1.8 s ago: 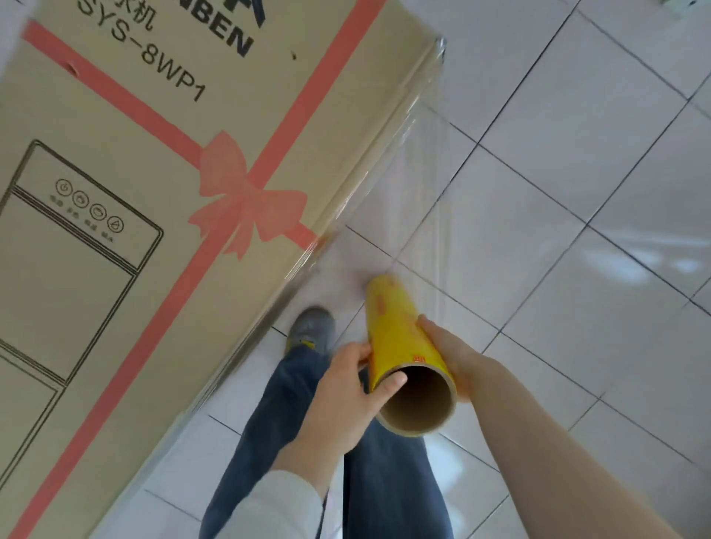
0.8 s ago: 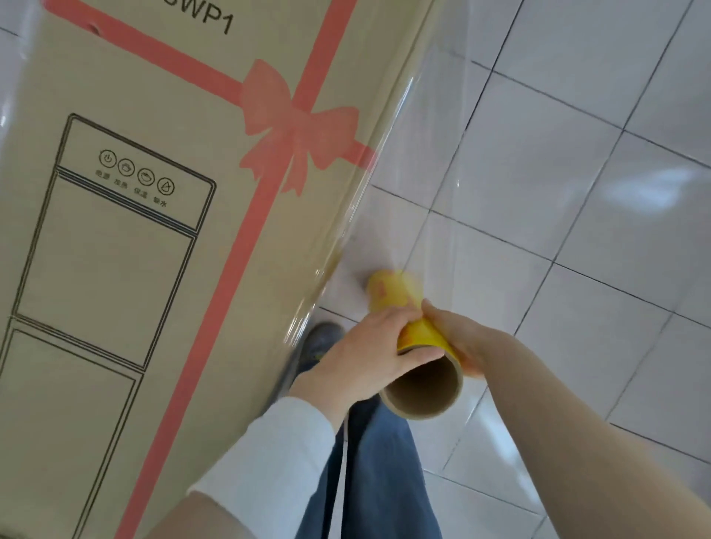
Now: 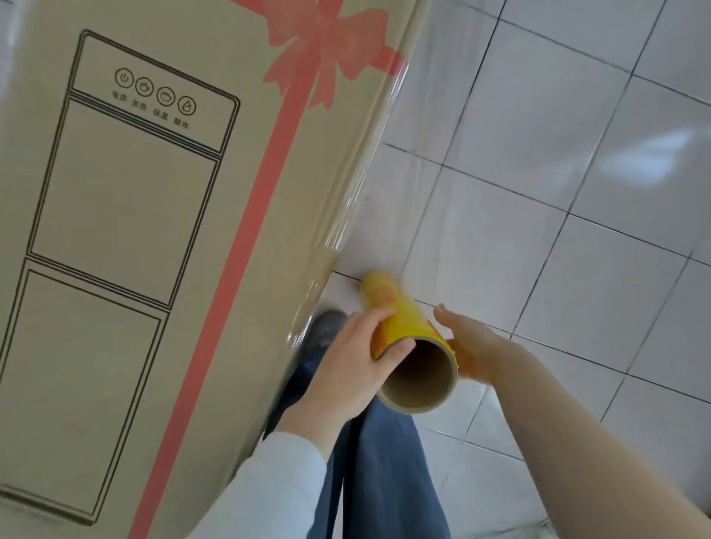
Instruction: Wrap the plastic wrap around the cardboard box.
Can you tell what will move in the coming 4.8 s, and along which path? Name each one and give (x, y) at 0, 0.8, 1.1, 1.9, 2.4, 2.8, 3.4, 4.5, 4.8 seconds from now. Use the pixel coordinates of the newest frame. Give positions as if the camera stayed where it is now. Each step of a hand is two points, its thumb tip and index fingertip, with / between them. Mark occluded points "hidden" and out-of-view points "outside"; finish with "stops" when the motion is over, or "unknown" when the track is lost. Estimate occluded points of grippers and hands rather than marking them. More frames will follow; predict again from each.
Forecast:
yellow roll of plastic wrap: (404, 333) (372, 400) (359, 436) (339, 466) (319, 501) (312, 522) outside outside outside
left hand: (412, 339)/(398, 304) (343, 429)/(340, 390) (365, 460)/(352, 390) (355, 509)/(346, 439) outside/(293, 507) outside/(313, 503) outside/(297, 537) outside outside
right hand: (426, 303)/(421, 325) (390, 371)/(380, 389) (367, 390)/(359, 408) (353, 430)/(343, 445) (323, 452)/(328, 457) (344, 476)/(316, 491) (304, 508)/(287, 524) outside outside

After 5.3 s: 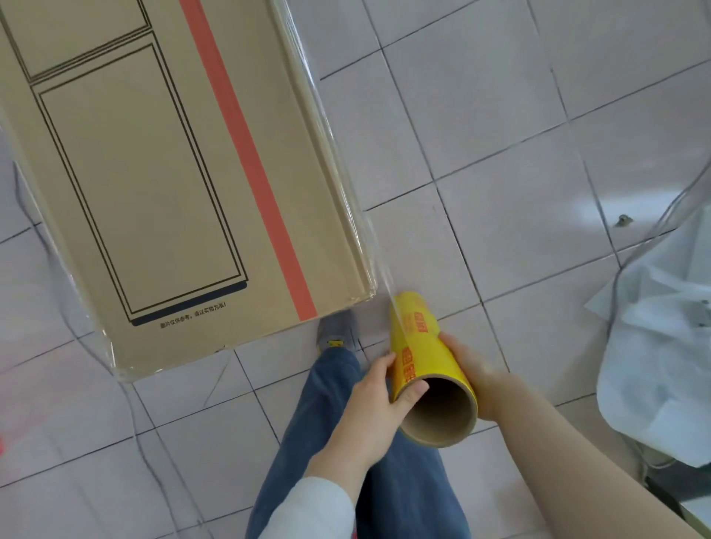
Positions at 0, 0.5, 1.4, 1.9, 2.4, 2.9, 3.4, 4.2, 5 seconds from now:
yellow roll of plastic wrap: (425, 359) (397, 380) (335, 422) (266, 427) (226, 455) (199, 433) (157, 440) (85, 401) (15, 331)
left hand: (428, 378)/(401, 347) (408, 398)/(388, 348) (338, 445)/(336, 390) (266, 462)/(286, 400) (200, 491)/(210, 435) (161, 452)/(180, 417) (134, 480)/(177, 424) (45, 435)/(101, 391) outside/(33, 335)
right hand: (435, 334)/(427, 361) (419, 353)/(405, 374) (354, 406)/(331, 420) (294, 402)/(262, 419) (254, 424)/(260, 426) (233, 428)/(205, 429) (204, 423)/(169, 428) (135, 396)/(125, 391) (55, 340)/(33, 329)

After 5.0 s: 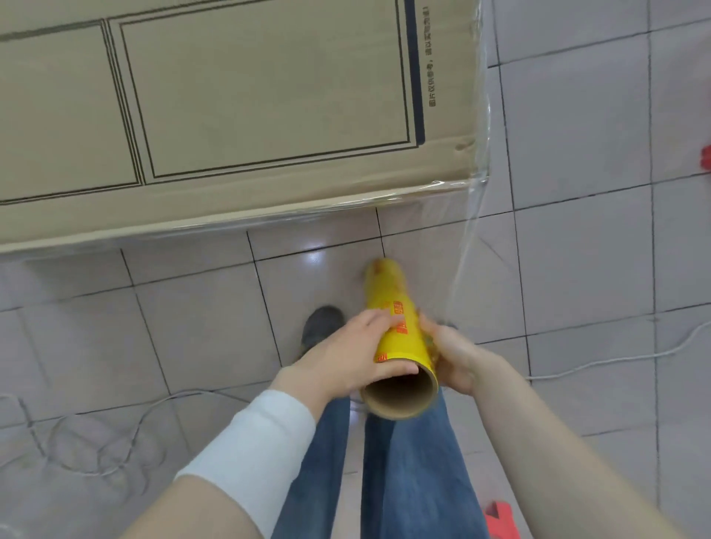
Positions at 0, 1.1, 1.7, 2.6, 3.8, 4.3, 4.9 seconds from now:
yellow roll of plastic wrap: (394, 333) (315, 347) (228, 340) (138, 354) (72, 364) outside outside
left hand: (417, 363)/(404, 311) (292, 356)/(285, 332) (203, 346)/(216, 306) (85, 356)/(106, 332) (33, 394)/(79, 348) outside/(0, 312) outside
right hand: (413, 314)/(395, 336) (344, 320)/(319, 340) (274, 326)/(267, 337) (188, 329)/(160, 344) (119, 353)/(107, 361) (46, 320)/(40, 343) (6, 330)/outside

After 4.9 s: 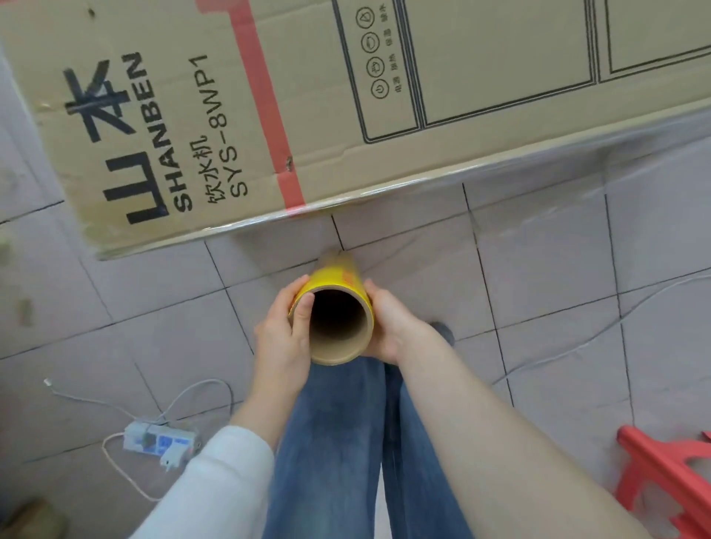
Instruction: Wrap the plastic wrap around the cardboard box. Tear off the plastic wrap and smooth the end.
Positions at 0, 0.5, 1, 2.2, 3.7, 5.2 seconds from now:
yellow roll of plastic wrap: (334, 302) (306, 251) (299, 229) (309, 246) (301, 236) (241, 194)
left hand: (310, 288)/(312, 273) (263, 248)/(275, 239) (272, 239)/(237, 232) (360, 236)/(353, 224) (331, 258)/(334, 271) (348, 251)/(345, 254)
right hand: (364, 279)/(333, 301) (333, 262)/(317, 268) (335, 251)/(318, 267) (363, 227)/(367, 220) (377, 220)/(370, 209) (422, 219)/(420, 220)

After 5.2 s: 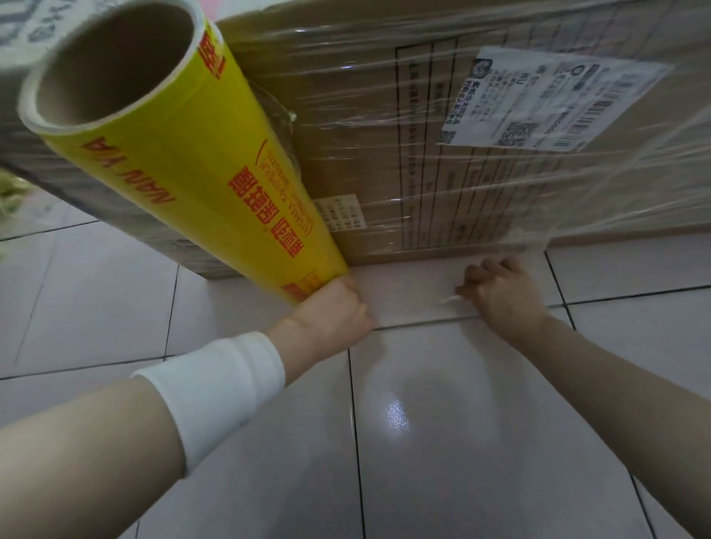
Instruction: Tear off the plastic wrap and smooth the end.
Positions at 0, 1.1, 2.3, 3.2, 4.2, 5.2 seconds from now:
yellow roll of plastic wrap: (206, 167) (183, 280) (209, 311) stops
left hand: (348, 317)/(345, 327) (89, 366)/(29, 279) (585, 242)/(516, 224) (492, 247)/(495, 247) (445, 243)/(459, 237) (553, 74)/(469, 101)
right hand: (481, 303)/(478, 308) (199, 382)/(232, 297) (570, 311)/(575, 285) (516, 292)/(508, 287) (451, 298)/(454, 304) (505, 331)/(485, 351)

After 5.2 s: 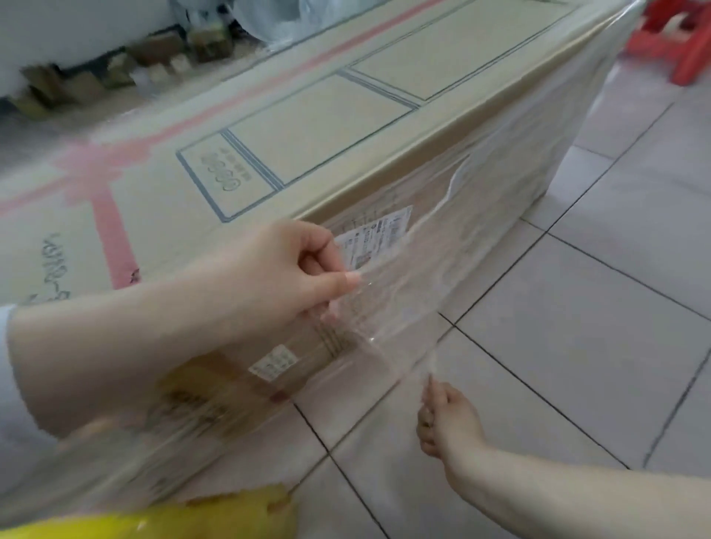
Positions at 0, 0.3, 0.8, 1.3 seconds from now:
left hand: (373, 277)/(343, 297) (286, 263)/(254, 283) (256, 275)/(239, 272) (268, 284)/(215, 250)
right hand: (432, 374)/(430, 398) (410, 413)/(399, 435) unknown

